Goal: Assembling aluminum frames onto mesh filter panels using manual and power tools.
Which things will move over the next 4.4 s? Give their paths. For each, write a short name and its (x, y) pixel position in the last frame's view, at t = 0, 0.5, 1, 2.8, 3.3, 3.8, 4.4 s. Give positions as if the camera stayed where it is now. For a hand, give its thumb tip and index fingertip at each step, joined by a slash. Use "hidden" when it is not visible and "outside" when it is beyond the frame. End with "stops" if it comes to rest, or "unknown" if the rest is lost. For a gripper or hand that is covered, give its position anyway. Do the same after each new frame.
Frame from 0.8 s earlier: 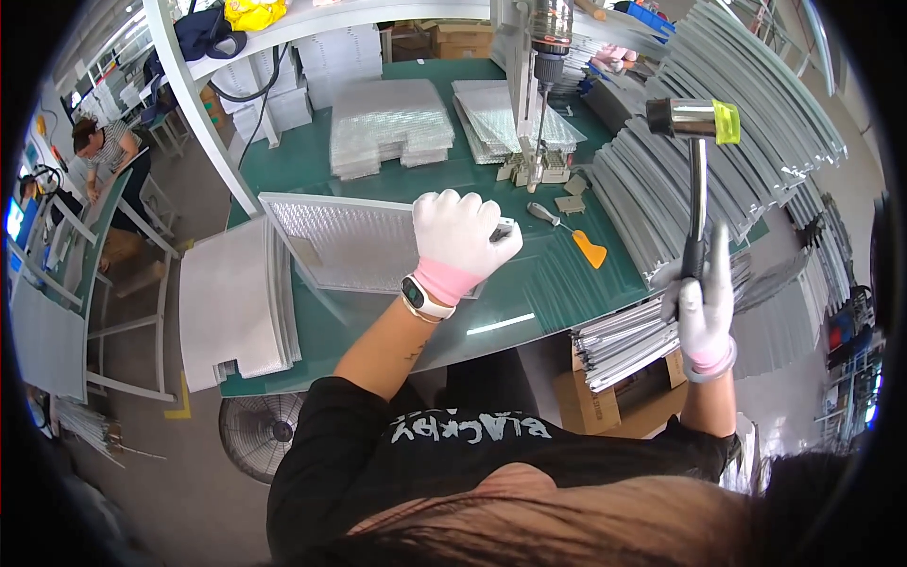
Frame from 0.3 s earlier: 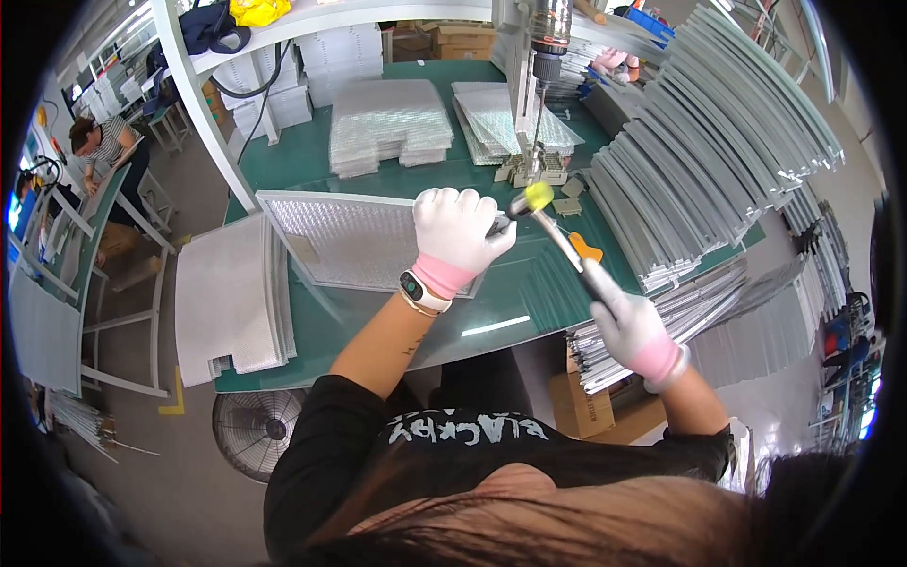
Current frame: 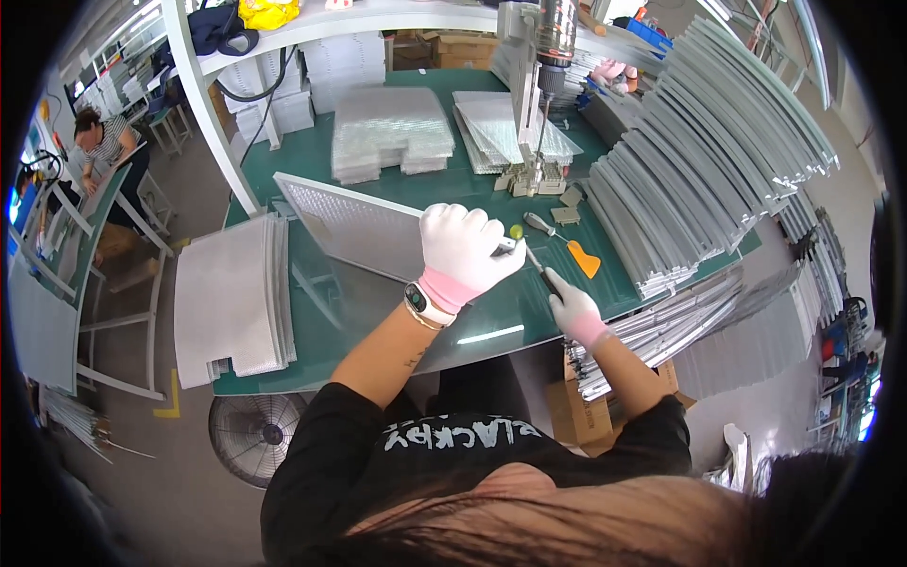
aluminum-framed mesh filter panel: (380, 235) (383, 228) (387, 220) (400, 346) (493, 399) (479, 392) (489, 400)
orange power screwdriver with gray screw feeder: (544, 68) (535, 70) (506, 100) (502, 136) (521, 222) (555, 133) (562, 88)
left hand: (515, 243)/(488, 247) (515, 224)/(493, 227) (516, 229)/(502, 224) (362, 327)/(343, 307) (476, 384)/(458, 370) (463, 366)/(452, 354) (472, 370)/(471, 348)
right hand: (553, 299)/(551, 269) outside (545, 58)/(514, 22) (575, 53)/(520, 19) (595, 176)/(540, 113) (619, 103)/(608, 52) (500, 371)/(502, 309)

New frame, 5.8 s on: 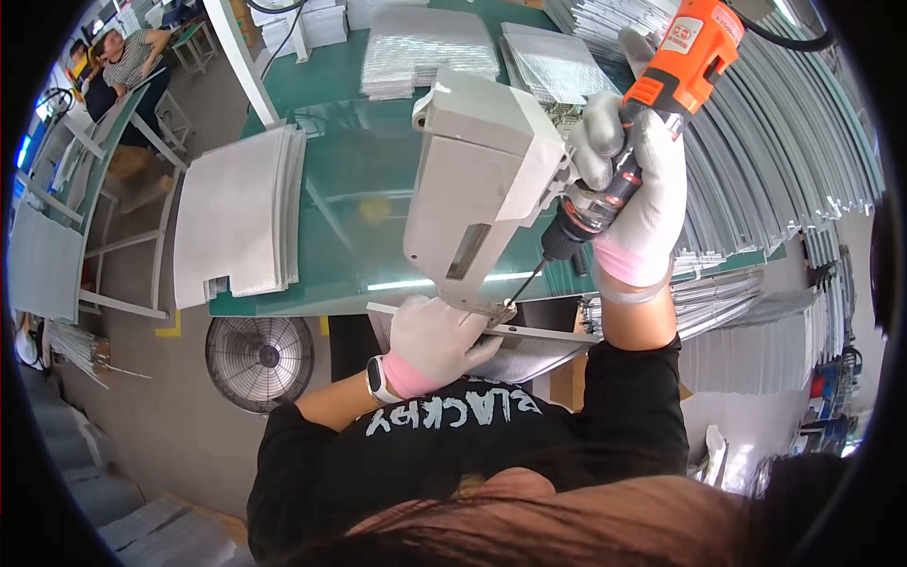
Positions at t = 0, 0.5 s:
right hand: (651, 109)/(625, 45) (657, 141)/(629, 72)

